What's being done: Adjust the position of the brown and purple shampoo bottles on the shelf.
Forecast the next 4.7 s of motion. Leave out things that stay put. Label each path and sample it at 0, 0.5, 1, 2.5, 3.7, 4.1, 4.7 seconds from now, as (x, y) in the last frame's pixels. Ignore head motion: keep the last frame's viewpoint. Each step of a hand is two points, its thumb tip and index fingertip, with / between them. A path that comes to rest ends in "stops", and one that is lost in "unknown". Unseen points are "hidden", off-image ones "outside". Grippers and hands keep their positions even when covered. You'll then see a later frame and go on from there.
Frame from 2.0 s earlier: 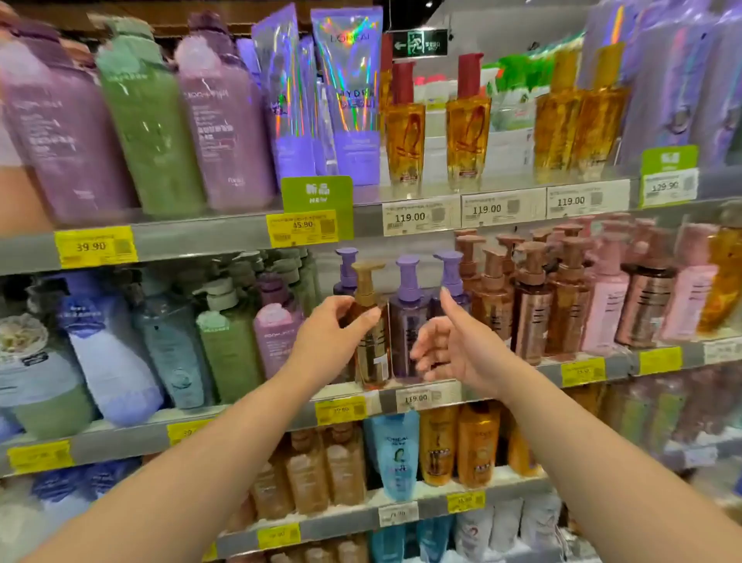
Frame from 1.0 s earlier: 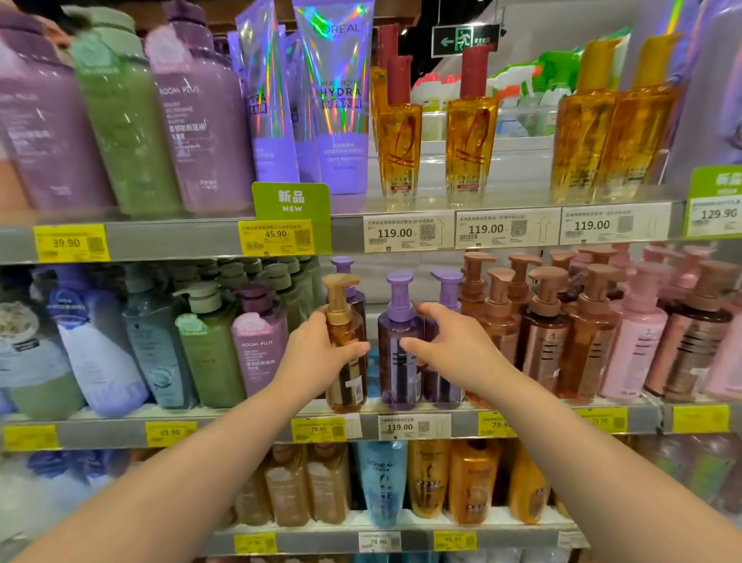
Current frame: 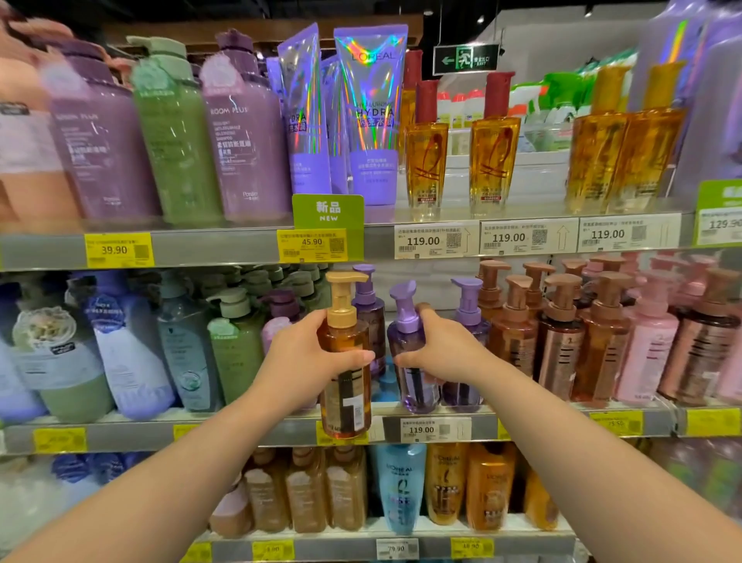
amber bottle with gold pump: (344, 377) (346, 386) (326, 391) (366, 398) (449, 403) (467, 402) (462, 351)
purple pump bottle: (414, 362) (414, 361) (368, 361) (357, 345) stops
purple pump bottle: (467, 348) (467, 348) (467, 348) (449, 358) (407, 352) stops
left hand: (374, 355)/(353, 323) (373, 363)/(354, 331) (352, 368)/(336, 337) (394, 377)/(374, 342) (485, 391)/(448, 332) (502, 384)/(464, 330) (442, 379)/(416, 341)
right hand: (394, 356)/(412, 319) (390, 357)/(410, 325) (346, 350)/(366, 318) (425, 349)/(445, 324) (450, 367)/(440, 350) (461, 367)/(458, 330) (453, 329)/(462, 303)

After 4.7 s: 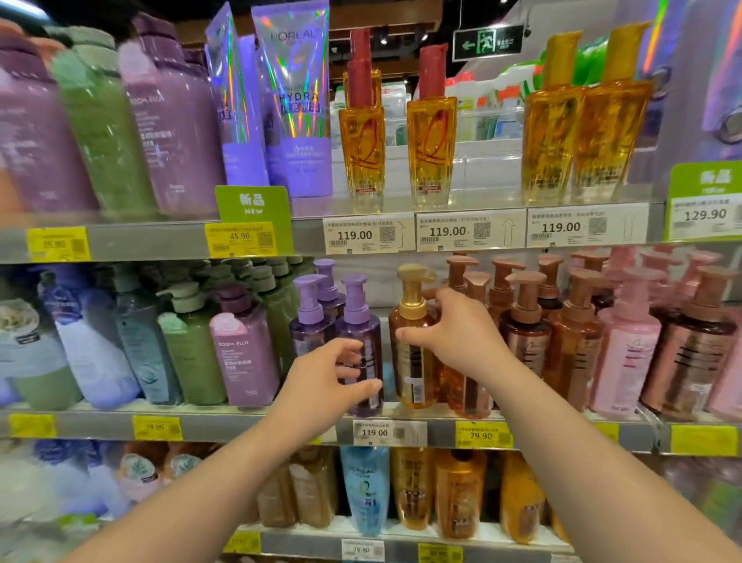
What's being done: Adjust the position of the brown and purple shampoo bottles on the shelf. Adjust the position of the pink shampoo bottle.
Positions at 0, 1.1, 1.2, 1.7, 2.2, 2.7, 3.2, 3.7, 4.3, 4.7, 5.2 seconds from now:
pink pump bottle: (626, 358) (626, 358) (626, 358) (626, 358) (626, 358) (626, 358) (626, 358) (626, 358) (643, 356) outside outside
left hand: (382, 381)/(363, 340) (354, 355)/(359, 316) (353, 355)/(359, 315) (348, 363)/(351, 314) (347, 396)/(354, 347) (478, 476)/(493, 441) (715, 509)/(699, 463) (680, 424)/(663, 385) (643, 330)/(652, 319) (722, 335)/(681, 298) (725, 336)/(700, 320)
right hand: (396, 328)/(414, 301) (400, 326)/(430, 311) (394, 326)/(435, 313) (405, 323)/(433, 302) (390, 333)/(434, 304) (545, 444)/(551, 430) outside (671, 363)/(679, 318) (633, 344)/(644, 322) outside outside

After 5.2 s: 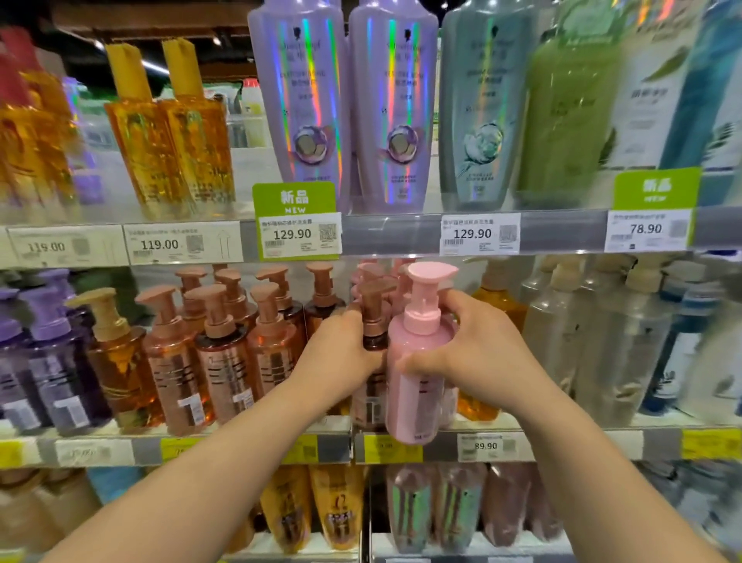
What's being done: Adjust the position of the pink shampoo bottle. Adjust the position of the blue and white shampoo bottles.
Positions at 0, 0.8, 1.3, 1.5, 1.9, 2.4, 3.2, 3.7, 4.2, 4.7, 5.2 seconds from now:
pink pump bottle: (417, 366) (378, 367) (379, 358) stops
dark brown pump bottle: (371, 366) (326, 370) (322, 359) stops
blue Chando shampoo bottle: (678, 354) (678, 354) (678, 354) (678, 354) (678, 354) (678, 354) (718, 361) outside outside outside outside
blue Chando shampoo bottle: (710, 104) (710, 104) (710, 104) (710, 104) (710, 104) (710, 104) (710, 104) (710, 104) (710, 104) outside outside
left hand: (389, 348)/(368, 333) (354, 348)/(300, 333) (378, 394)/(345, 383) (448, 414)/(422, 395) (602, 400)/(555, 382) (691, 344)/(653, 304) (725, 357)/(687, 319) outside outside outside outside
right hand: (398, 367)/(412, 315) (355, 354)/(388, 337) (392, 362)/(412, 337) (451, 392)/(464, 377) (620, 380)/(623, 367) (680, 311)/(704, 293) (723, 362)/(734, 266) outside outside outside outside

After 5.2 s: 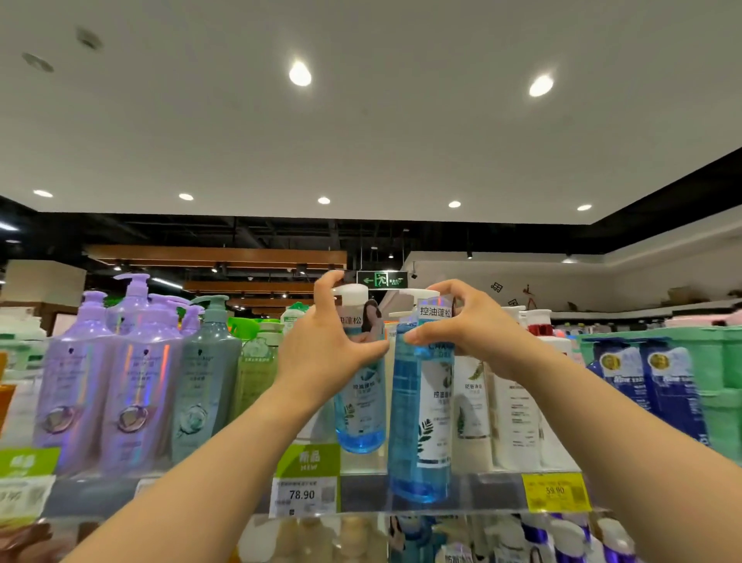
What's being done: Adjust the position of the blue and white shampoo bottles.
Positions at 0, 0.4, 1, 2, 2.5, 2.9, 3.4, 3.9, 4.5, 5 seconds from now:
blue Chando shampoo bottle: (422, 406) (382, 365) (359, 369) (370, 397) (370, 397) (370, 397) (370, 397) (370, 397) (370, 397) (369, 404)
blue Chando shampoo bottle: (359, 381) (319, 391) (340, 521) outside outside outside outside outside outside outside
cream Chando conditioner bottle: outside outside outside outside outside outside outside outside (461, 426) (442, 372)
left hand: (392, 341)/(341, 275) (356, 331)/(292, 268) (383, 459)/(328, 376) outside/(400, 512) outside/(396, 547) outside/(400, 535) outside outside/(450, 509) (395, 346)/(349, 309) (395, 375)/(379, 312)
right hand: (406, 343)/(422, 302) (371, 318)/(395, 278) (333, 339)/(363, 320) (484, 558)/(480, 550) outside/(458, 542) outside/(462, 527) outside/(508, 514) (509, 538)/(521, 430) (459, 378)/(464, 303) (434, 313)/(448, 278)

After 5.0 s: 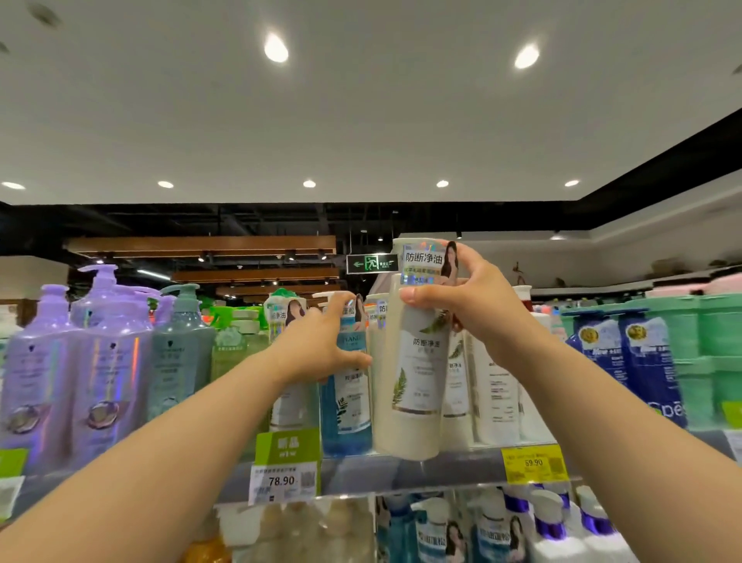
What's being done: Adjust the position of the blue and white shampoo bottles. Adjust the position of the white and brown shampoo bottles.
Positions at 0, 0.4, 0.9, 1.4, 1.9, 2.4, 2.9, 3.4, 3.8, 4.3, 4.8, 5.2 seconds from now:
blue Chando shampoo bottle: (345, 389) (310, 342) (270, 405) (321, 501) outside outside outside outside outside outside hidden hidden
cream Chando conditioner bottle: (415, 354) (398, 344) (345, 373) (339, 343) (343, 371) (343, 371) (343, 371) (343, 371) hidden hidden hidden hidden
left hand: (373, 358)/(356, 296) (330, 322)/(301, 252) (300, 389)/(281, 294) (354, 492)/(339, 383) outside/(418, 519) outside/(405, 513) outside/(385, 524) outside/(404, 508) outside outside outside/(714, 524) outside/(705, 517)
right hand: (406, 295)/(421, 258) (387, 292)/(396, 270) (325, 339)/(339, 308) (331, 336)/(345, 291) (462, 387)/(456, 374) (568, 553)/(559, 553) outside outside outside outside outside outside/(741, 517)

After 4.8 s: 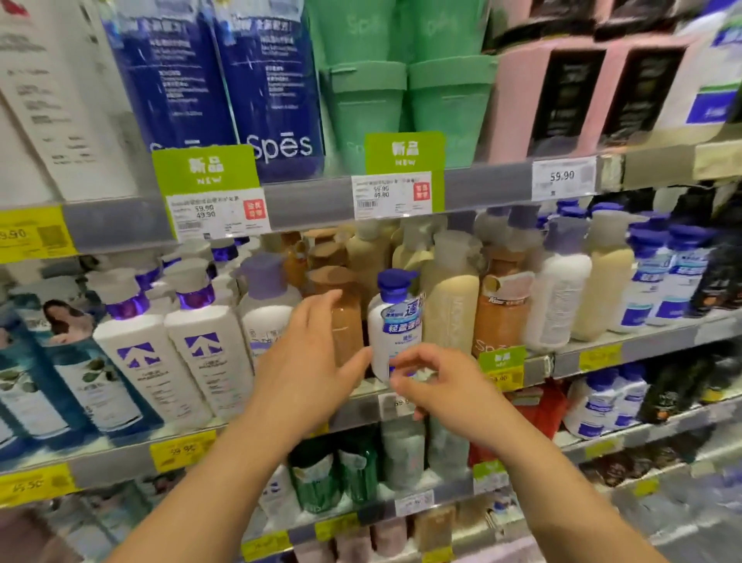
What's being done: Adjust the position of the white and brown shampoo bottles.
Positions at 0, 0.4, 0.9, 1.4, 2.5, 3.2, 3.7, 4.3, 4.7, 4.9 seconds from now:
white bottle with blue cap: (395, 329) (391, 327) (387, 333) (391, 337) (736, 302) outside (699, 275) (606, 279) (586, 292) (590, 292)
beige pump bottle: (603, 282) (603, 282) (603, 282) (603, 282) (603, 282) (622, 284) (695, 276) (606, 299) (469, 305) (431, 309)
left hand: (372, 345)/(337, 284) (373, 335)/(337, 277) (373, 339)/(345, 278) (375, 346)/(346, 282) outside/(679, 254) (653, 267)/(599, 215) (729, 275)/(695, 210) (647, 304)/(614, 215) (506, 298)/(457, 227) (465, 298)/(412, 235)
right hand: (389, 377)/(387, 364) (378, 324)/(403, 272) (365, 344)/(412, 268) (368, 352)/(400, 287) (734, 303)/outside outside (704, 266)/(715, 218) (603, 278)/(621, 255) (580, 291)/(606, 238) (579, 278)/(600, 228)

